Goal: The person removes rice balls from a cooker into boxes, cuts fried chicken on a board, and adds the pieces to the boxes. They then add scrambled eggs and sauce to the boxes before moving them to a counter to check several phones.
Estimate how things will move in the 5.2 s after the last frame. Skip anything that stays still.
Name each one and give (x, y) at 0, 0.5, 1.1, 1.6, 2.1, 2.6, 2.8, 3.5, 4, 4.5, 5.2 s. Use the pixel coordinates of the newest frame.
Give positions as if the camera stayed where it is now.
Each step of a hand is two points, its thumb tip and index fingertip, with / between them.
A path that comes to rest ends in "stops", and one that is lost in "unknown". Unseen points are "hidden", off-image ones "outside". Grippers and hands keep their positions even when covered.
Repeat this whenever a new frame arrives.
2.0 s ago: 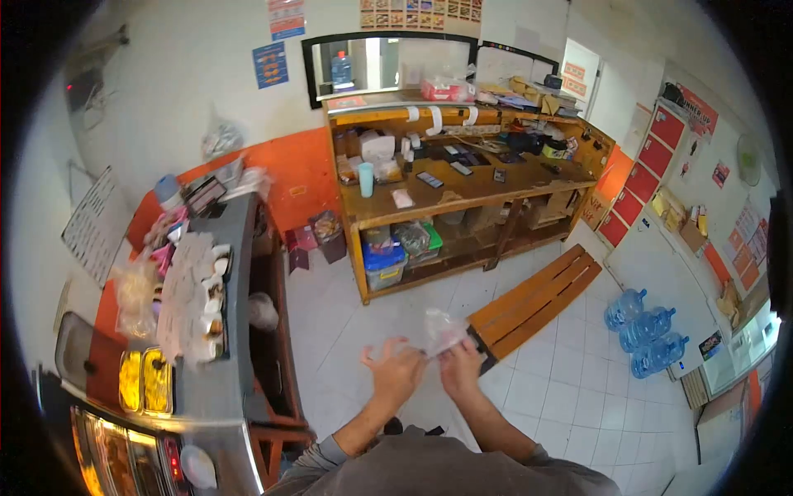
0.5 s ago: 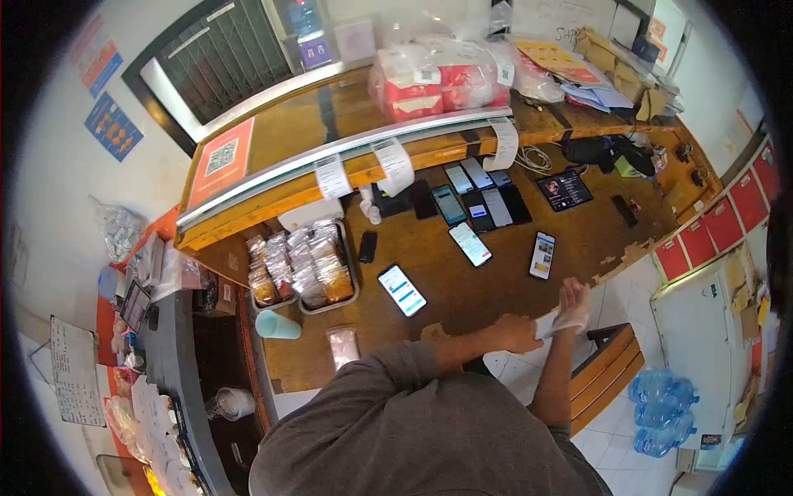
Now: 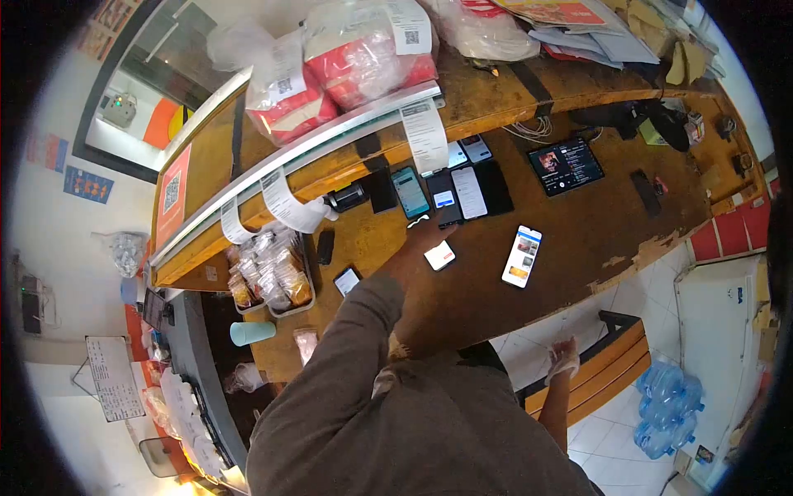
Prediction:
white paper order slip: hidden hidden (302, 401) (237, 467) outside (210, 489) (215, 482) (215, 460) (214, 461) (209, 466) (198, 462)
black serving spoon: hidden hidden hidden hidden (179, 468) (196, 458) (197, 459) (200, 460) (184, 456) (181, 453) (192, 445)
left hand: (457, 229)/(439, 208) (445, 235)/(426, 213) (310, 408)/(296, 395) (243, 466)/(232, 466) (225, 492)/outside (210, 485)/(210, 492) (213, 480)/(215, 482) (215, 464)/(214, 458) (214, 465)/(214, 460) (205, 465)/(210, 462) (200, 461)/(195, 463)
right hand: (577, 337)/(566, 341) (573, 306)/(563, 313) (312, 407)/(305, 377) (249, 427)/(248, 423) (172, 431)/(173, 429) (199, 455)/(199, 454) (202, 453)/(200, 451) (202, 455)/(202, 455) (188, 452)/(185, 448) (187, 454)/(188, 447) (196, 447)/(195, 438)

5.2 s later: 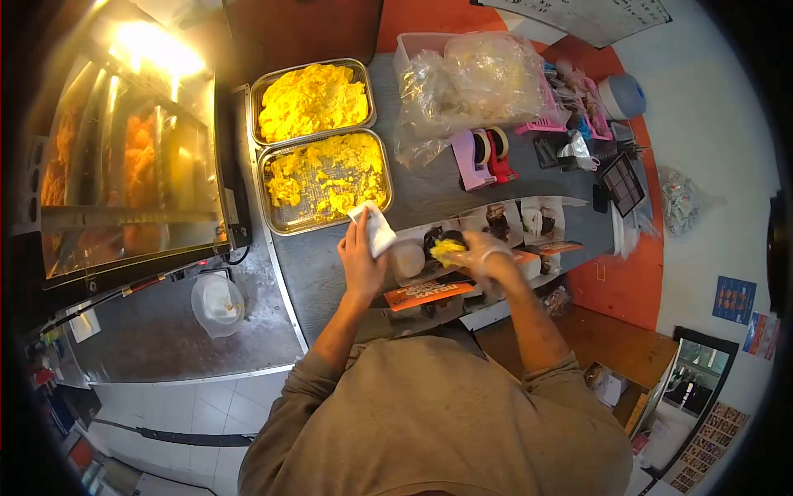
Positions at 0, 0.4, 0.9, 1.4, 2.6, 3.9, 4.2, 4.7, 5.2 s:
white paper order slip: (375, 229) (358, 241) (357, 238) (356, 238) (337, 305) (288, 324) (287, 307) (300, 309) (319, 281)
black serving spoon: (451, 244) (456, 229) (342, 79) (334, 89) (545, 237) (292, 101) (291, 100) (481, 189) (499, 261)
left hand: (390, 248)/(366, 212) (381, 250)/(347, 220) (343, 223)/(348, 223) (346, 222)/(351, 221) (331, 301)/(317, 290) (292, 325)/(278, 312) (290, 309)/(278, 295) (296, 311)/(286, 295) (315, 280)/(307, 262)
right hand: (453, 264)/(459, 242) (453, 245)/(460, 228) (348, 104)/(359, 73) (344, 102)/(350, 96) (538, 251)/(530, 234) (309, 100)/(299, 98) (305, 112)/(307, 95) (469, 213)/(468, 191) (490, 280)/(505, 265)

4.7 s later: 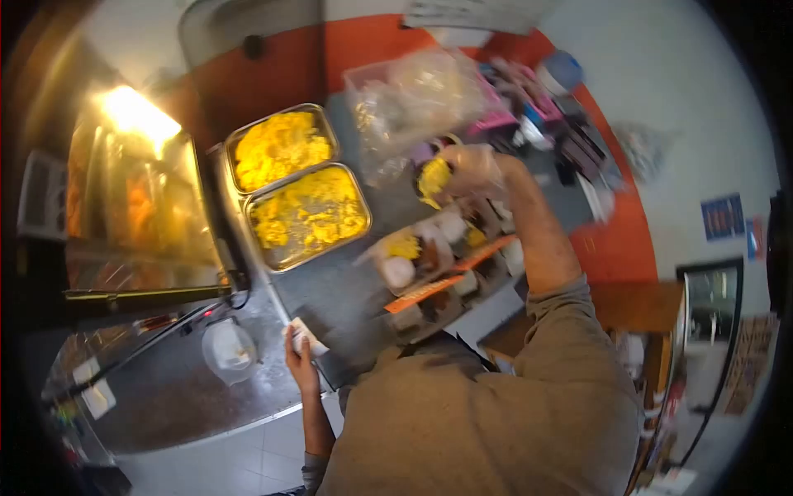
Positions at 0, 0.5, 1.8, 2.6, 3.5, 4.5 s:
white paper order slip: (307, 337) (320, 303) (293, 327) (288, 329) (318, 314) (324, 275)
black serving spoon: (436, 174) (479, 252) (283, 133) (495, 153) (574, 213) (281, 127)
left hand: (304, 339)/(292, 327) (315, 303)/(305, 288) (301, 334)/(283, 322) (294, 332)/(274, 319) (330, 319)/(309, 304) (306, 265)/(318, 260)
right hand: (434, 201)/(430, 185) (480, 272)/(490, 255) (294, 131)/(291, 125) (489, 163)/(491, 156) (569, 220)/(565, 227) (272, 142)/(287, 133)

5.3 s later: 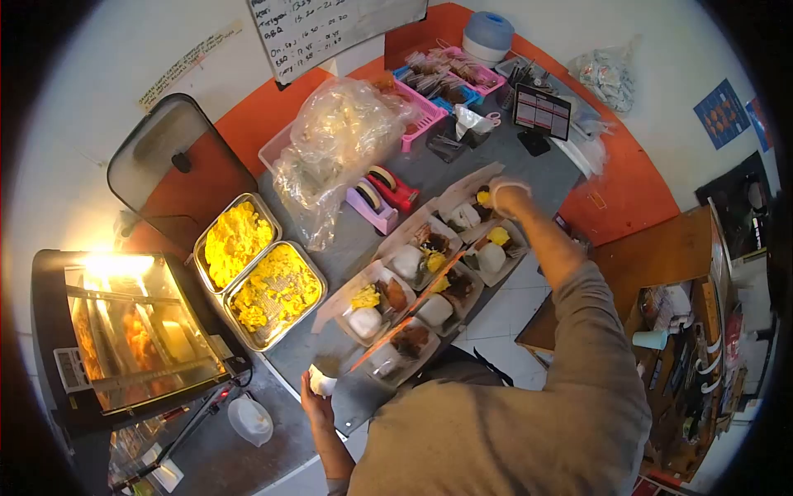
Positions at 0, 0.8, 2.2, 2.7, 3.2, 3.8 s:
white paper order slip: (322, 379) (303, 352) (307, 385) (331, 400) (299, 412) hidden
black serving spoon: (486, 197) (246, 214) (467, 299) (402, 328) (291, 306) (245, 338)
left hand: (299, 379)/(308, 369) (285, 348)/(296, 341) (288, 380)/(296, 369) (316, 398)/(312, 389) (310, 412)/(297, 405) (284, 376)/(247, 387)
right hand: (489, 208)/(498, 203) (251, 225)/(251, 207) (449, 311)/(471, 301) (412, 341)/(410, 312) (310, 321)/(302, 302) (245, 349)/(241, 328)

